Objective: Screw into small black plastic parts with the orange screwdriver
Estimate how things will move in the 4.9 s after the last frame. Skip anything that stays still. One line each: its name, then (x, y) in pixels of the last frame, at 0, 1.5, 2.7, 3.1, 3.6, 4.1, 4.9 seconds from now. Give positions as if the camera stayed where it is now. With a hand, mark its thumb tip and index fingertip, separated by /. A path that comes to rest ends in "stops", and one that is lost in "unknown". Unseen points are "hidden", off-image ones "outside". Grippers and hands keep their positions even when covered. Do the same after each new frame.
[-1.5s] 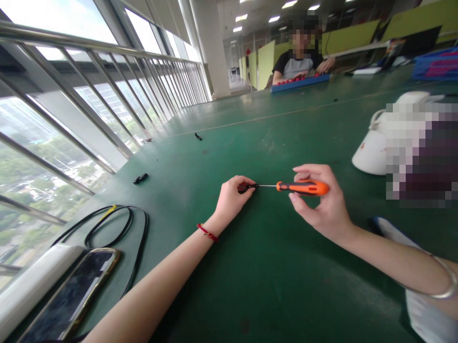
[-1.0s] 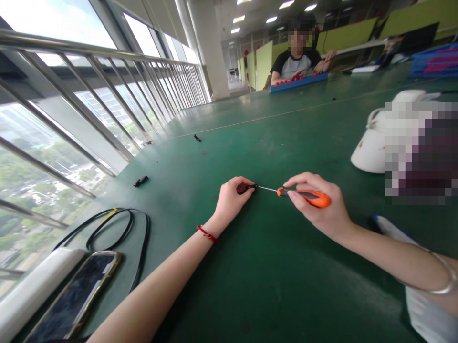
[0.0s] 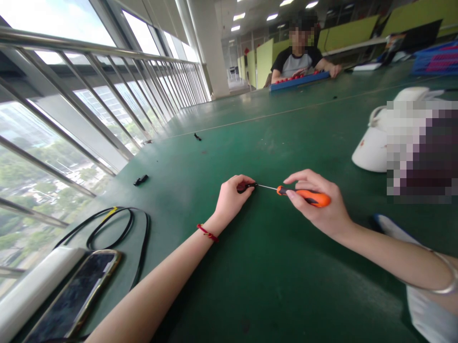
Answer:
orange and black screwdriver: (302, 195) (299, 202) (300, 202) (301, 201) (299, 203) (296, 198) (296, 205)
right hand: (286, 193)/(288, 186) (286, 201)/(282, 202) (283, 202)/(284, 191) (283, 200)/(284, 197) (281, 203)/(283, 189) (284, 201)/(284, 190) (282, 204)/(285, 188)

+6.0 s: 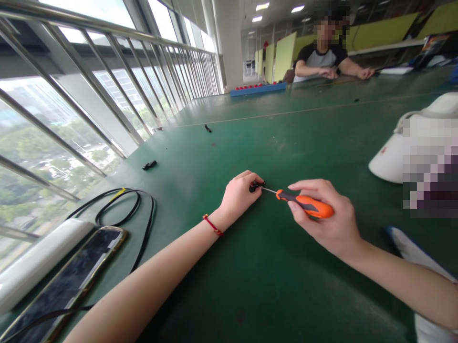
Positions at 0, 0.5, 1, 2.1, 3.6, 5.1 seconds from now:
orange and black screwdriver: (303, 202) (302, 208) (289, 198) (286, 205) stops
small black plastic part: (255, 186) (256, 186) (253, 182) (257, 185) (162, 165) (170, 164)
left hand: (258, 189)/(264, 186) (258, 188)/(264, 186) (257, 184)/(258, 179) (264, 186)/(263, 186) (168, 167)/(164, 167) (174, 168)/(169, 165)
right hand: (290, 203)/(291, 194) (286, 207)/(284, 200) (282, 205)/(275, 195) (280, 211)/(272, 202) stops

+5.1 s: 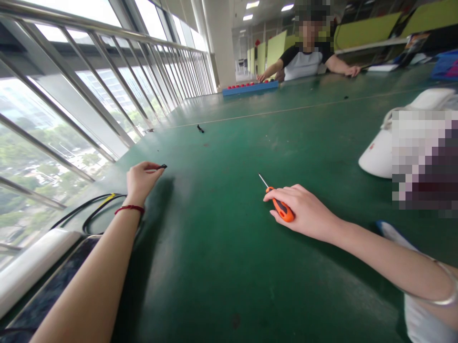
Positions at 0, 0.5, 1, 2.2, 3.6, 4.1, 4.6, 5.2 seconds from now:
orange and black screwdriver: (279, 205) (279, 204) (290, 193) (289, 201) (292, 200) (292, 199) (292, 188) (293, 198)
small black plastic part: (161, 167) (231, 171) (237, 177) (238, 181) stops
left hand: (165, 171)/(160, 168) (237, 173)/(236, 168) (244, 181)/(243, 178) (244, 183)/(246, 180) (246, 186)/(248, 183) stops
right hand: (273, 212)/(265, 205) (273, 212)/(265, 204) (276, 197)/(272, 194) (277, 207)/(273, 200) (280, 200)/(281, 188) (280, 197)/(281, 188) (284, 197)/(288, 178) (279, 197)/(281, 191)

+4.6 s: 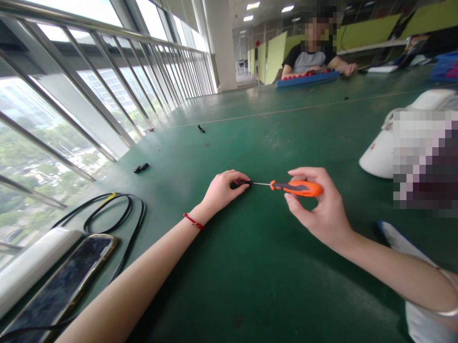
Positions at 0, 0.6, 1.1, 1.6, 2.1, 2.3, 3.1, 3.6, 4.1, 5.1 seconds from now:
orange and black screwdriver: (294, 188) (295, 197) (295, 185) (294, 200) (294, 188) (293, 199) (293, 193) (293, 192) (292, 200) (292, 200)
right hand: (286, 196)/(290, 177) (281, 197)/(283, 190) (286, 195)/(292, 175) (279, 201)/(281, 190) (285, 198)/(289, 176) (280, 198)/(282, 190) (281, 200)/(286, 178) (284, 198)/(285, 182) (280, 200)/(281, 185) (279, 199)/(281, 187)

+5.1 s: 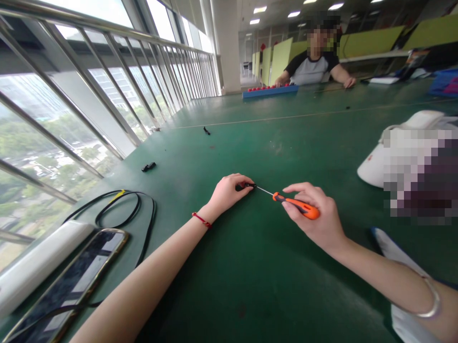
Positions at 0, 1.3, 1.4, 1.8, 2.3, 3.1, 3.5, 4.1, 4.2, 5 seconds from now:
orange and black screwdriver: (294, 204) (307, 207) (306, 206) (303, 201) (304, 209) (306, 206) (307, 208) (305, 209) (303, 202) (304, 212)
right hand: (283, 203)/(285, 192) (290, 206)/(289, 196) (292, 204)/(292, 196) (295, 205)/(295, 186) (289, 208)/(289, 195) (291, 205)/(294, 185) (291, 206)/(291, 193) (287, 207)/(287, 192) (292, 205)/(295, 186) (287, 208)/(287, 195)

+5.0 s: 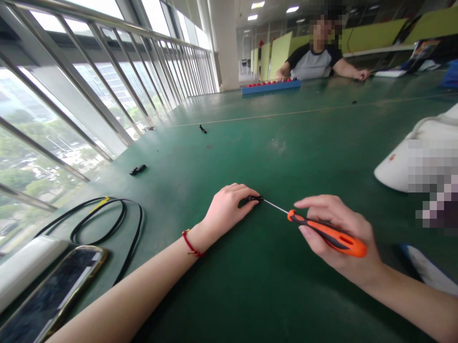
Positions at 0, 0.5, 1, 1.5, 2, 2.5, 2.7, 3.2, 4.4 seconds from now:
orange and black screwdriver: (323, 231) (324, 230) (324, 223) (324, 220) (323, 230) (324, 225) (322, 212) (311, 213) (302, 214)
right hand: (300, 224)/(299, 208) (302, 221)/(298, 206) (301, 217)/(300, 204) (304, 220)/(309, 197) (300, 219)/(293, 185) (302, 218)/(292, 204) (305, 218)/(307, 193) (294, 213)/(290, 207) (287, 218)/(283, 208)

